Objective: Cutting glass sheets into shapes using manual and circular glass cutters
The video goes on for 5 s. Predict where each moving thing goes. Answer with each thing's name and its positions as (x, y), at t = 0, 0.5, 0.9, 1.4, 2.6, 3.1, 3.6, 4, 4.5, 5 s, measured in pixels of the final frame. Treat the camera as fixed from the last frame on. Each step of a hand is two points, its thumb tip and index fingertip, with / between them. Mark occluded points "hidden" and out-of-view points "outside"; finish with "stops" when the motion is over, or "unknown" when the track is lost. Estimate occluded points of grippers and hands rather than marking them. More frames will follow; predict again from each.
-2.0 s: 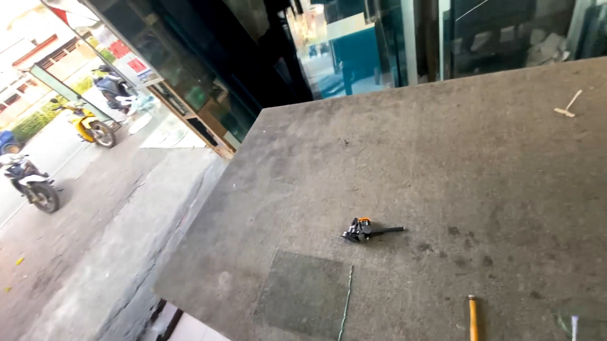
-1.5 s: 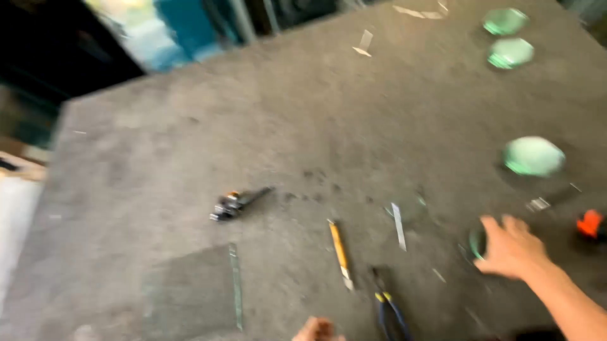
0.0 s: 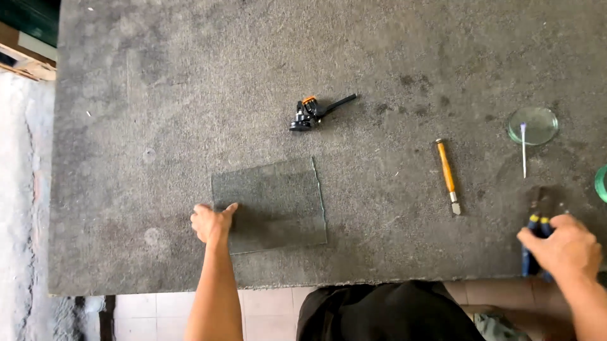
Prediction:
rectangular glass sheet: (270, 206) (313, 209) (350, 219) stops
black circle cutter with orange knob: (311, 113) (311, 113) (311, 113) (311, 113) (385, 229) (402, 208) (401, 197) (402, 193) (410, 184) (408, 185)
yellow-handled glass cutter: (448, 175) (449, 176) (450, 176) (497, 170) (513, 170) stops
blue-handled pliers: (538, 230) (552, 224) stops
left hand: (238, 205)/(209, 209) (282, 205)/(247, 209) (316, 214)/(280, 217) (307, 155)/(285, 151) (369, 245)/(372, 226) (379, 218)/(388, 191) (384, 211)/(382, 180) (390, 205)/(379, 179) (385, 202)/(372, 179) (396, 205)/(379, 174)
right hand: (521, 231)/(550, 224) (460, 221)/(470, 215) (454, 203)/(462, 205) (495, 208)/(507, 208) (450, 222)/(443, 215) (451, 200)/(445, 205) (445, 186)/(439, 191) (446, 187)/(447, 188) (459, 186)/(455, 188) (459, 185)/(453, 186)

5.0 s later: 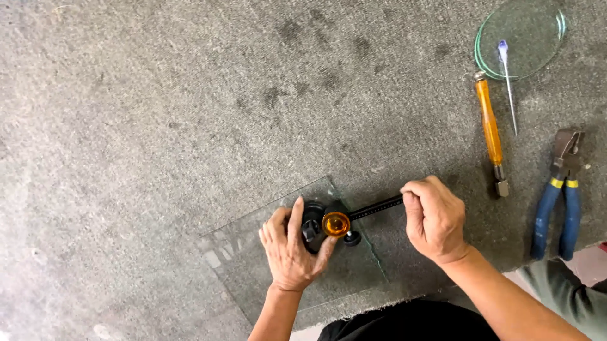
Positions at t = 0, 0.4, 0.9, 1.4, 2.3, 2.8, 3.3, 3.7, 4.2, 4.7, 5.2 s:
black circle cutter with orange knob: (334, 225) (337, 221) (342, 216) (346, 211) (321, 230) (321, 227) (317, 224) (334, 221) (336, 222) (343, 214) (343, 214)
white swab with purple tip: (508, 87) (508, 87) (508, 87) (508, 87) (508, 87) (508, 87) (508, 87) (508, 87) (508, 87) (519, 63) (366, 186)
left hand: (336, 236)/(299, 201) (325, 232)/(303, 204) (329, 234)/(305, 205) (329, 234)/(306, 203) (327, 234)/(306, 205) (326, 233)/(307, 204) (328, 233)/(309, 202) (328, 233)/(310, 202) (329, 233)/(309, 208) (267, 240)/(237, 228) (269, 232)/(234, 224)
right hand: (410, 193)/(404, 190) (410, 191)/(403, 190) (410, 189)/(406, 190) (409, 188)/(408, 191) (298, 255)/(306, 229) (303, 260)/(307, 240) (294, 241)/(307, 231) (311, 217)/(326, 220) (301, 207)/(313, 204) (522, 90)/(539, 83) (408, 179)/(402, 176)

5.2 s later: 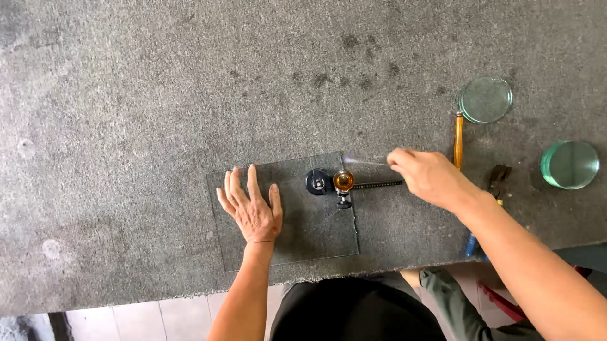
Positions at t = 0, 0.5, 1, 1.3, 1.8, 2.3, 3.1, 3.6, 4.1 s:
white swab with purple tip: (368, 162) (325, 166) (307, 201) (302, 182) (308, 220) (304, 187) (340, 217) (314, 163) (424, 141)
left hand: (274, 186)/(251, 167) (270, 184)/(248, 166) (256, 192)/(228, 175) (178, 203)/(142, 196) (186, 200)/(149, 191) (188, 199)/(151, 190) (187, 200)/(149, 191) (189, 199)/(152, 190) (183, 199)/(148, 191)
right hand: (398, 165)/(394, 163) (358, 155)/(355, 165) (319, 227)/(324, 224) (305, 213)/(309, 212) (321, 244)/(322, 246) (308, 215)/(309, 216) (342, 243)/(339, 246) (345, 157)/(344, 157) (452, 170)/(446, 169)

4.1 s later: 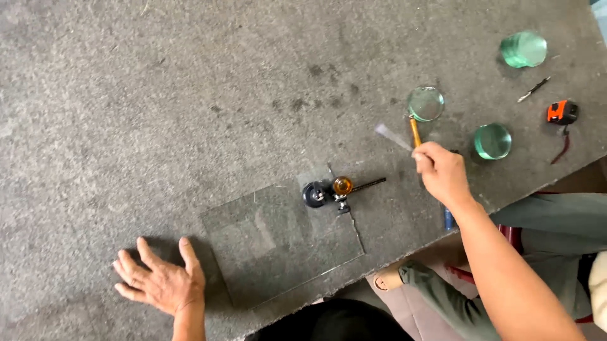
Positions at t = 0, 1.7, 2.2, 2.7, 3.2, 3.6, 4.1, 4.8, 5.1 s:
black circle cutter with orange knob: (336, 192) (331, 200) (337, 204) (308, 212) (298, 244) (303, 206) (332, 181) (332, 196) (376, 200)
white swab with purple tip: (396, 138) (427, 124) stops
left hand: (184, 240)/(139, 242) (218, 242)/(165, 220) (221, 240)/(163, 226) (215, 242)/(156, 229) (207, 243)/(153, 230) (204, 242)/(151, 231) (204, 243)/(150, 231) (319, 220)/(293, 185) (373, 213)/(366, 186)
right hand: (421, 157)/(416, 158) (375, 186)/(372, 181) (371, 207)/(377, 209) (303, 248)/(310, 252) (305, 237)/(295, 226) (280, 218)/(278, 189) (339, 162)/(360, 141) (343, 177)/(349, 158) (367, 199)/(366, 187)

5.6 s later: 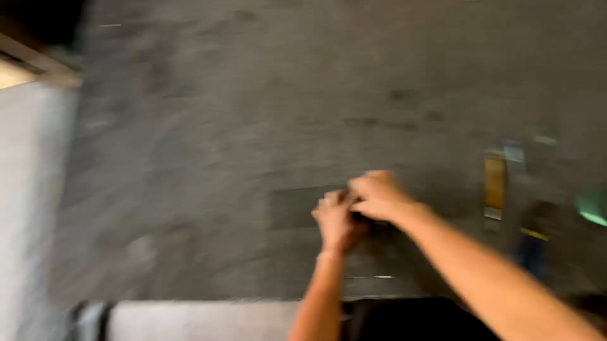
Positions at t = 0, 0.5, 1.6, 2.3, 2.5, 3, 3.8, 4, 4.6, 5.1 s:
black circle cutter with orange knob: (365, 216) (386, 181) (348, 146) (350, 145) (356, 140) (381, 219) (383, 260) stops
yellow-handled glass cutter: (494, 188) (510, 184) (389, 228) (459, 189) (469, 189) stops
left hand: (364, 225)/(360, 200) (377, 195)/(372, 177) (292, 218)/(265, 206) (361, 158)/(333, 132) (354, 153)/(344, 134) (370, 230)/(375, 220) (377, 270)/(370, 242) (368, 269)/(367, 244) (376, 269)/(363, 241) (378, 266)/(363, 240)
right hand: (356, 198)/(361, 199) (478, 202)/(501, 193) (401, 238)/(405, 232) (455, 212)/(459, 199) (436, 221)/(439, 210) (428, 217)/(417, 211) (424, 247)/(426, 247) (422, 250)/(426, 251) (423, 258)/(426, 255) (427, 260)/(431, 256)

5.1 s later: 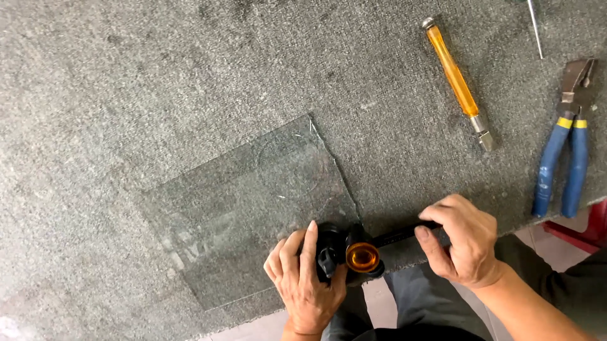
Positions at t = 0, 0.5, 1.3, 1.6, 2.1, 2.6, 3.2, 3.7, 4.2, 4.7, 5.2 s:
black circle cutter with orange knob: (356, 252) (352, 249) (358, 240) (358, 239) (354, 250) (331, 243) (341, 240) (358, 235) stops
white swab with purple tip: (535, 28) (535, 28) (535, 28) (535, 28) (535, 28) (535, 28) (535, 28) outside (378, 333) (371, 258) (327, 277)
left hand: (347, 264)/(312, 226) (336, 251)/(313, 228) (344, 253)/(311, 229) (344, 257)/(317, 229) (338, 251)/(321, 219) (330, 252)/(320, 221) (339, 261)/(311, 218) (222, 223)/(158, 221) (221, 227)/(159, 220) (230, 234)/(161, 219) (232, 233)/(164, 217)
right hand: (421, 227)/(423, 217) (418, 220)/(422, 212) (416, 219)/(420, 204) (417, 216)/(422, 203) (361, 289)/(374, 257) (310, 253)/(333, 247) (310, 223)/(324, 219) (535, 23)/(539, 32) outside/(411, 338) (390, 279)/(391, 276) (349, 300)/(347, 298)

